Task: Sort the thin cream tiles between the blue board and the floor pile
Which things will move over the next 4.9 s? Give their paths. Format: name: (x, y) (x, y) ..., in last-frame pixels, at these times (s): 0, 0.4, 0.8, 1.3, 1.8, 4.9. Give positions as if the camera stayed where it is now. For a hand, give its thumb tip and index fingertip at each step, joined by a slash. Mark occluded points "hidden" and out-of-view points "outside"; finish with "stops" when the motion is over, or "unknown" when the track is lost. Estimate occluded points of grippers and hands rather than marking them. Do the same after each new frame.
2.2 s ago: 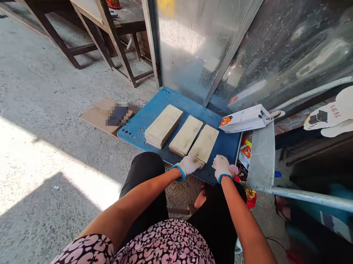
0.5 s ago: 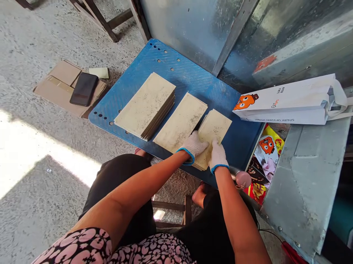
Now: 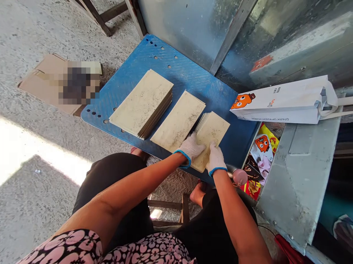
bunch of thin cream tiles: (209, 140) (209, 152) (209, 153) (209, 152) (209, 151) (183, 178)
left hand: (204, 146)/(197, 137) (201, 159)/(196, 145) (200, 163)/(196, 146) (197, 166)/(198, 145) (200, 157)/(199, 139) (178, 170)/(183, 165)
right hand: (212, 141)/(210, 140) (215, 147)/(206, 148) (229, 139)/(220, 140) (226, 133)/(221, 138) (226, 134)/(225, 138) (187, 167)/(189, 169)

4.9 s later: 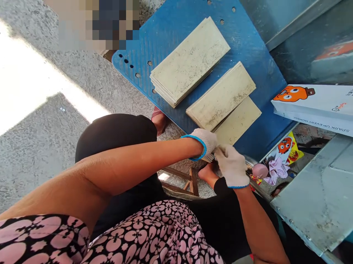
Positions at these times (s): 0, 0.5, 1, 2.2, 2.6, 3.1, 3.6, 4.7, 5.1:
bunch of thin cream tiles: (237, 123) (239, 124) (228, 133) (249, 134) (249, 130) (236, 131) (234, 157) (195, 157) (194, 155)
left hand: (208, 147)/(211, 144) (229, 142)/(228, 125) (232, 128)/(225, 120) (252, 131)/(239, 126) (259, 140)/(248, 134) (239, 147)/(233, 140) (220, 174)/(220, 168) unknown

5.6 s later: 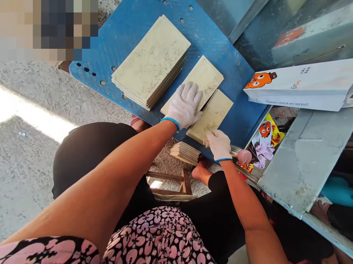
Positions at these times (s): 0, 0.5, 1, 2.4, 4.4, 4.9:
bunch of thin cream tiles: (211, 117) (211, 117) (211, 117) (211, 113) (185, 210) (188, 221)
left hand: (201, 114)/(202, 93) (200, 114)/(201, 93) (200, 114)/(200, 94) (199, 113)/(200, 93) (190, 192)/(200, 160) (189, 205)/(196, 178)

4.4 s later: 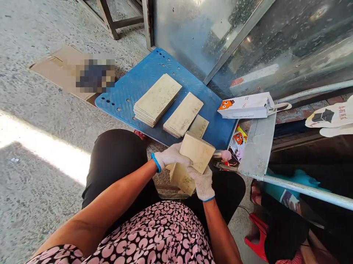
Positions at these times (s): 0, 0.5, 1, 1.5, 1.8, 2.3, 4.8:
bunch of thin cream tiles: (191, 161) (197, 159) (193, 169) (188, 176) (177, 174) (173, 171) hidden
left hand: (191, 165)/(195, 152) (192, 173)/(194, 161) (192, 182)/(195, 172) (186, 186)/(187, 177) (169, 166)/(173, 162) (172, 162)/(174, 157) (193, 139)/(191, 142)
right hand: (188, 169)/(194, 161) (196, 173)/(201, 159) (190, 181)/(194, 164) (183, 185)/(189, 175) (176, 185)/(180, 177) (172, 181)/(176, 174) (207, 139)/(203, 147)

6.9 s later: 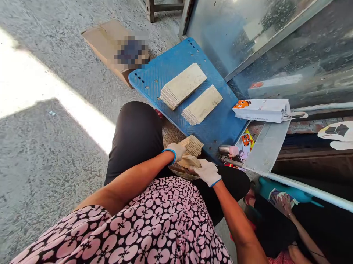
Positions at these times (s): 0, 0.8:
bunch of thin cream tiles: (190, 162) (181, 160)
left hand: (184, 161)/(186, 157) (178, 153)/(182, 152)
right hand: (190, 169)/(193, 165) (180, 166)/(182, 163)

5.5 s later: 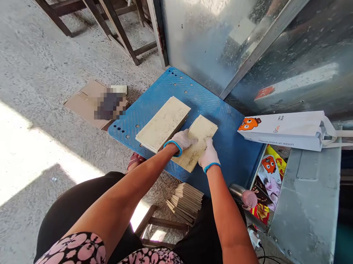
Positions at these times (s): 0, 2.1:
bunch of thin cream tiles: (194, 143) (176, 166)
left hand: (197, 141)/(190, 136) (173, 189)/(172, 174)

